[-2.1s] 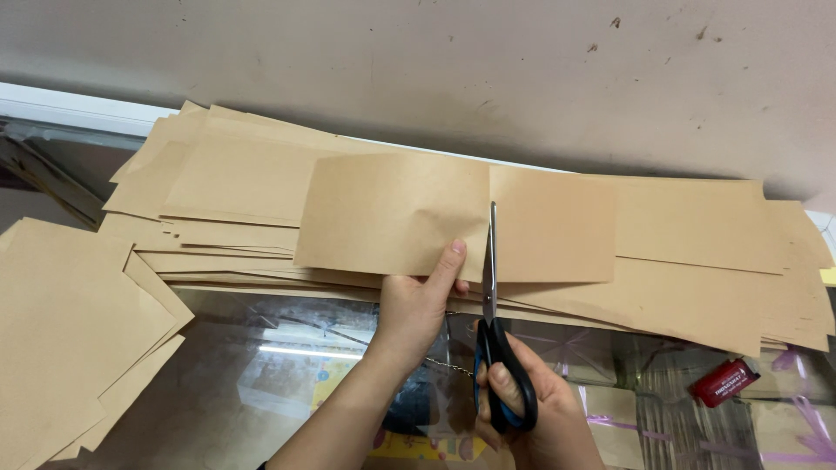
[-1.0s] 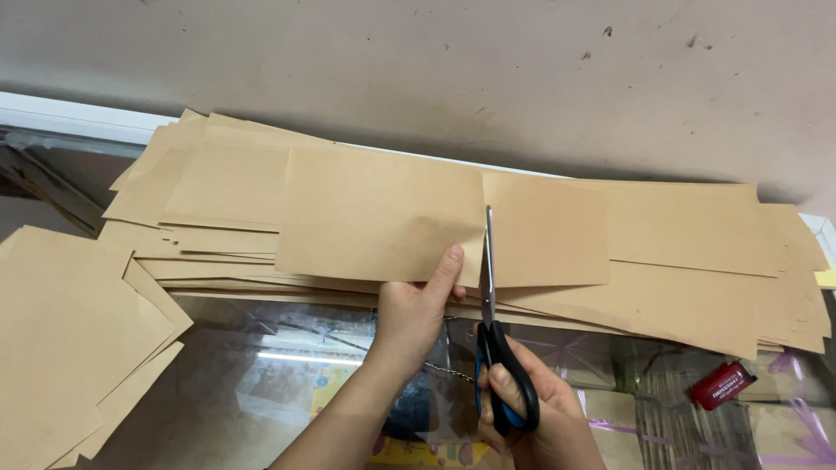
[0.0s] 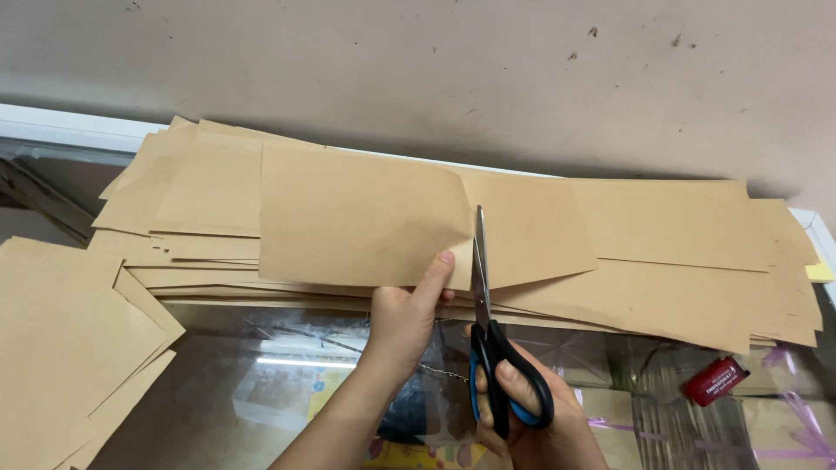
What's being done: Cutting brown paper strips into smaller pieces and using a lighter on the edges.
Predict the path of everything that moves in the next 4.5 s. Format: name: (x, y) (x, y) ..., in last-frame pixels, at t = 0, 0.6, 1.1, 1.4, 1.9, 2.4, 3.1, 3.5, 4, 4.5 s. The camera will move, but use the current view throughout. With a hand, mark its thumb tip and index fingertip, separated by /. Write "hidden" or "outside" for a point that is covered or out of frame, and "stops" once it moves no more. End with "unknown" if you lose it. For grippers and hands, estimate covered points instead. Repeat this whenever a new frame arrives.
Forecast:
black and blue scissors: (486, 324) (493, 317) (500, 309) (480, 314) (456, 328) (452, 333) (459, 327) stops
larger brown paper piece: (370, 218) (385, 224) (406, 225) (376, 223) (313, 256) (362, 299) (368, 330) stops
left hand: (448, 256)/(453, 271) (457, 266)/(464, 275) (460, 268)/(445, 342) (373, 241)/(422, 283) (399, 226)/(377, 209) (399, 244)/(403, 242) (410, 250)/(414, 251) stops
right hand: (502, 364)/(470, 334) (502, 361)/(476, 333) (505, 356)/(485, 316) (485, 363)/(475, 323) (469, 381)/(449, 341) (473, 385)/(440, 347) (479, 376)/(452, 360) (483, 376)/(457, 369) (474, 377)/(455, 380) (469, 382)/(455, 386)

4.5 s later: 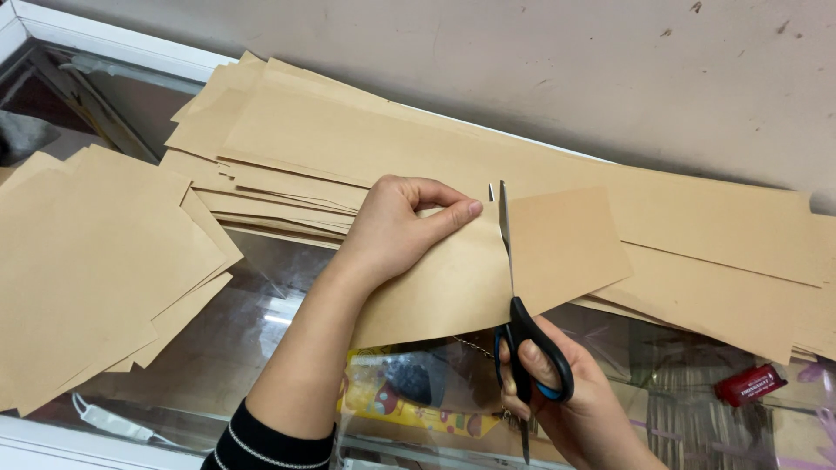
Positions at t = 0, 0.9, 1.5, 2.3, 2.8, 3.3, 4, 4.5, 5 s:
black and blue scissors: (515, 298) (533, 298) (457, 360) (499, 322) (534, 314) (597, 305) (539, 323) (588, 337) outside
larger brown paper piece: (428, 283) (421, 264) (406, 242) (427, 331) (446, 321) (454, 296) (187, 301) (110, 241) (110, 241)
smaller brown paper piece: (568, 248) (568, 248) (568, 248) (566, 262) (618, 261) (584, 278) (254, 275) hidden hidden
left hand: (477, 207)/(477, 213) (452, 179)/(452, 187) (405, 162)/(402, 175) (515, 243)/(500, 241) (542, 241)/(526, 245) (554, 286)/(534, 194) (264, 302)/(178, 235) (249, 212)/(226, 201) (270, 154)/(224, 156)
right hand: (523, 345)/(502, 350) (556, 364)/(505, 313) (493, 405)/(484, 346) (521, 383)/(530, 318) (530, 380)/(548, 304) (563, 365)/(610, 298) (514, 379)/(553, 310) (571, 392)/(617, 325) outside

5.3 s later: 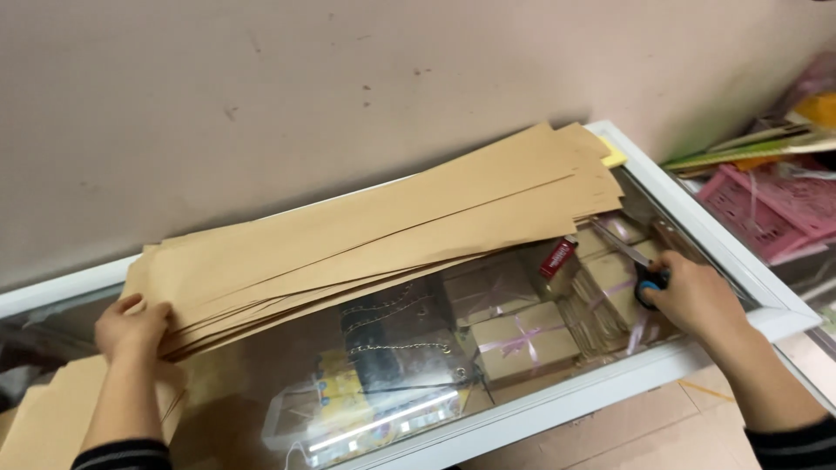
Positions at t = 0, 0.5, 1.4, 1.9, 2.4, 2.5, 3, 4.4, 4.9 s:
long brown paper strip: (366, 222) (366, 222) (362, 223) (390, 212) (389, 213) (393, 212) (376, 347) (384, 366) (386, 363)
left hand: (163, 308)/(145, 303) (157, 322)/(155, 319) (240, 331)/(223, 318) (237, 332)/(222, 320) (223, 334)/(218, 327) (219, 334)/(221, 329) (325, 341)/(340, 334) (440, 387)/(458, 346) (447, 387)/(465, 346)
right hand: (646, 295)/(653, 273) (599, 232)/(608, 229) (547, 168)/(572, 171) (550, 166)/(567, 170) (555, 159)/(566, 177) (556, 177)/(570, 191) (561, 356)/(562, 372) (520, 335)/(509, 318) (520, 335)/(505, 321)

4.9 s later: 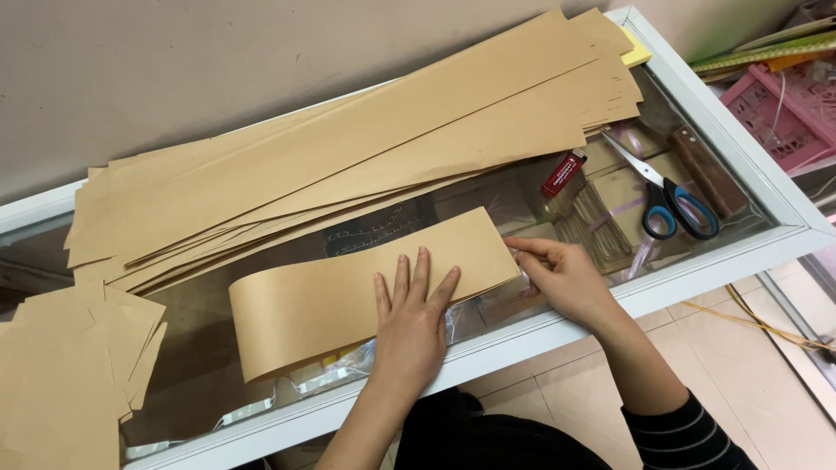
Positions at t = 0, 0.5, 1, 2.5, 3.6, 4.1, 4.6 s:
long brown paper strip: (368, 292) (367, 292) (365, 294) (367, 293) (378, 292) (393, 294) (459, 259)
left hand: (437, 310)/(457, 269) (445, 311)/(459, 271) (442, 309)/(458, 273) (459, 303)/(445, 263) (246, 337)/(234, 298) (261, 334)/(252, 291) (328, 292)/(321, 252)
right hand: (517, 257)/(501, 242) (517, 256)/(502, 243) (520, 262)/(503, 241) (507, 268)/(502, 239) (513, 264)/(515, 245) (552, 215)/(553, 205) (544, 183)/(573, 152)

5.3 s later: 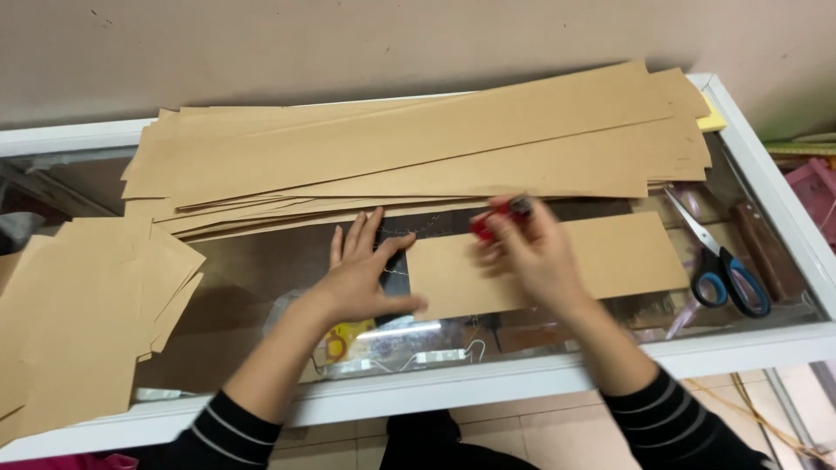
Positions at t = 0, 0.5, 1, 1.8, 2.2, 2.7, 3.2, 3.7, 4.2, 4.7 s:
long brown paper strip: (546, 264) (504, 258) (467, 261) (468, 260) (470, 255) (473, 261) (476, 264) stops
red lighter: (500, 219) (409, 279) (396, 274) (398, 222) (400, 214) (397, 233) (399, 234) (397, 268) (398, 287) (402, 318)
left hand: (424, 308)/(412, 239) (409, 321)/(401, 238) (401, 315)/(396, 238) (410, 320)/(382, 229) (408, 320)/(392, 242) (410, 318)/(388, 247) (413, 322)/(391, 242) (411, 320)/(392, 245) (401, 334)/(394, 252) (399, 340)/(399, 250)
right hand: (493, 219)/(493, 202) (399, 294)/(405, 280) (390, 288)/(394, 274) (392, 234)/(403, 226) (395, 224)/(406, 214) (387, 249)/(404, 237) (391, 251)/(402, 241) (388, 281)/(400, 278) (389, 300)/(394, 294) (401, 324)/(398, 319)

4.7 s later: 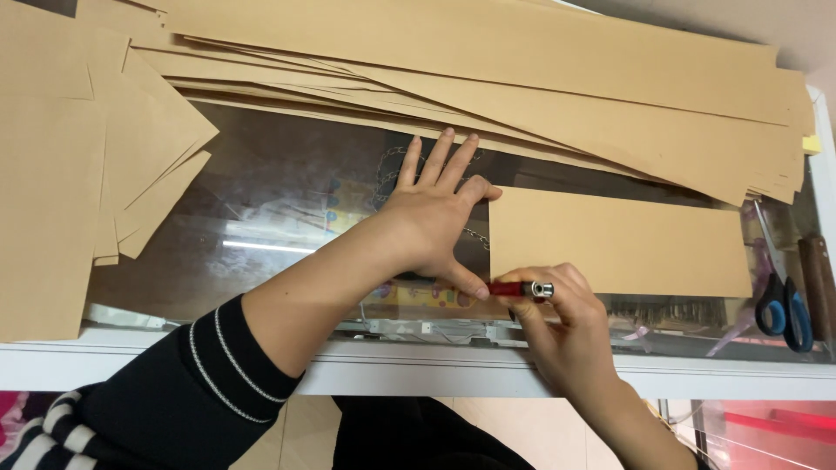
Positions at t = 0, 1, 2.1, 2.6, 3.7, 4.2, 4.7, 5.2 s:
long brown paper strip: (618, 245) (616, 242) (622, 242) (624, 243) (623, 243) (625, 245) (628, 246) (638, 247)
red lighter: (520, 289) (520, 254) (517, 270) (514, 223) (519, 250) (511, 187) (522, 279) (529, 296)
left hand: (482, 306)/(492, 193) (501, 287)/(485, 188) (487, 295)/(487, 175) (495, 298)/(494, 180) (494, 298)/(489, 174) (498, 298)/(486, 175) (495, 304)/(490, 172) (491, 296)/(499, 181)
right hand: (506, 292)/(501, 285) (499, 261)/(500, 252) (499, 276)/(497, 268) (488, 236)/(498, 234) (493, 260)/(495, 251) (492, 205)/(506, 199) (506, 285)/(502, 278) (513, 301)/(512, 295)

